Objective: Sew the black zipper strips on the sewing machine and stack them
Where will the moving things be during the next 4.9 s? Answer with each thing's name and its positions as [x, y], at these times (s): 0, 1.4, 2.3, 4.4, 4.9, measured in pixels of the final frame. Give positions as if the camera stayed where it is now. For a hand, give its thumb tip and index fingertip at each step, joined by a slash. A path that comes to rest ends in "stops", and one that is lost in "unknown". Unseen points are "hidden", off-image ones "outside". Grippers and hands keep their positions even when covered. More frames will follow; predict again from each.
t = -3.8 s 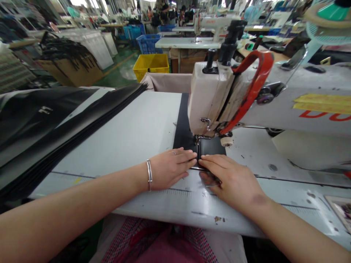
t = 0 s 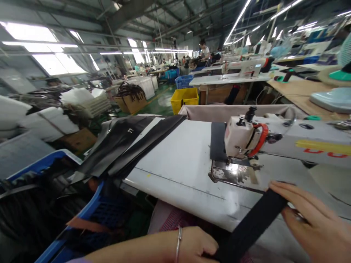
wide black zippered panel: [218, 140] [218, 140] [218, 140] hidden [206, 138]
narrow black zipper tape: [253, 225] [243, 205] [243, 192] [233, 190] [233, 190]
black leather strip: hidden [190, 201] [228, 184] [217, 185] [217, 185]
metal thread snips: [297, 213] [244, 187] [245, 184] [240, 166] [252, 172]
left hand: outside [177, 190]/[191, 182] [217, 182]/[233, 176] unknown
right hand: [281, 207]/[266, 186] [243, 185]/[232, 176] [240, 184]/[233, 171] [236, 162]/[237, 161] [245, 175]/[249, 176]

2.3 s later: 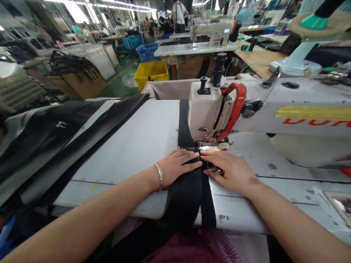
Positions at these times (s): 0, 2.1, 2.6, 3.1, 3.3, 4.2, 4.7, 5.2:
wide black zippered panel: [184, 124] hidden [170, 122] [140, 173] [137, 172] [126, 183] [124, 181] [111, 182]
narrow black zipper tape: [208, 205] [188, 176] stops
black leather strip: [184, 201] [165, 210] stops
metal thread snips: [215, 171] [210, 149] [221, 155] [184, 237] [183, 238] [190, 203] [192, 201] hidden
right hand: [210, 171]/[202, 158] [205, 145]/[207, 143] [214, 161]/[219, 160] [187, 219]/[173, 201] [186, 218]/[168, 201] [170, 202]/[177, 205] [170, 201]/[177, 202] unknown

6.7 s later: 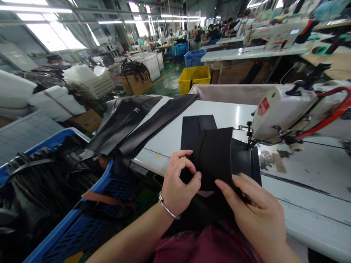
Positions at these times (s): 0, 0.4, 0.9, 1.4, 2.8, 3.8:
wide black zippered panel: [207, 152] [215, 152] [202, 153] [193, 142] [200, 165] [220, 170]
metal thread snips: [245, 197] [275, 193] [255, 195] [238, 182] [271, 183] [295, 193]
left hand: [197, 175]/[196, 176] [191, 169]/[186, 156] [203, 170]/[203, 161] [197, 165]/[199, 158] [188, 169]/[187, 154] [212, 168]/[215, 173]
right hand: [221, 185]/[222, 183] [236, 178]/[240, 188] [229, 182]/[238, 179] [216, 174]/[217, 170] [238, 181]/[240, 175] [265, 185]/[253, 180]

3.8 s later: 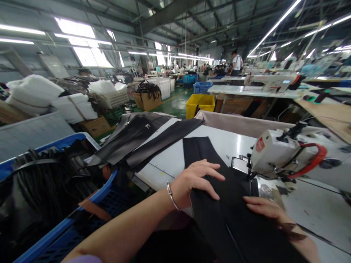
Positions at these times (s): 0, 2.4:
narrow black zipper tape: [254, 188] [275, 243]
right hand: [263, 219]/[252, 213] outside

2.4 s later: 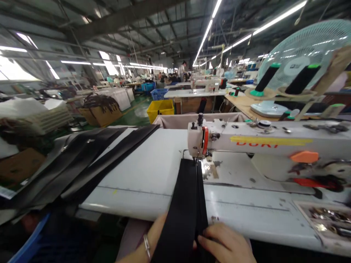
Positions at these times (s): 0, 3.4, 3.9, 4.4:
narrow black zipper tape: [202, 208] [205, 216] [203, 208] [204, 203]
right hand: [207, 260]/[199, 241] [208, 192]/[204, 190] [205, 183]/[208, 185] [204, 164]/[207, 165]

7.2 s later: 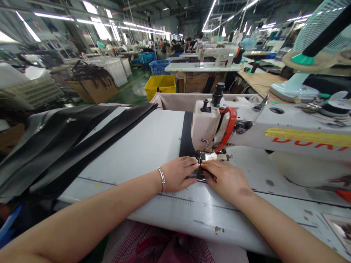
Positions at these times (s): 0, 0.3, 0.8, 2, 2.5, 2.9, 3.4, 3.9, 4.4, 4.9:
black leather strip: [187, 137] [186, 133] [186, 131] [190, 145] stops
black leather strip: hidden hidden hidden hidden hidden [155, 204] [156, 197] [159, 169] [178, 200] [188, 208]
narrow black zipper tape: hidden hidden hidden hidden outside outside [204, 197] [217, 215] [212, 227] [213, 229]
metal thread snips: [207, 178] [206, 172] [206, 172] [239, 238] [229, 234] [221, 231] [213, 227] [215, 211] [213, 185] [214, 181]
right hand: [208, 173]/[202, 167] [208, 168]/[202, 161] [209, 170]/[202, 161] [241, 228]/[237, 223] unknown

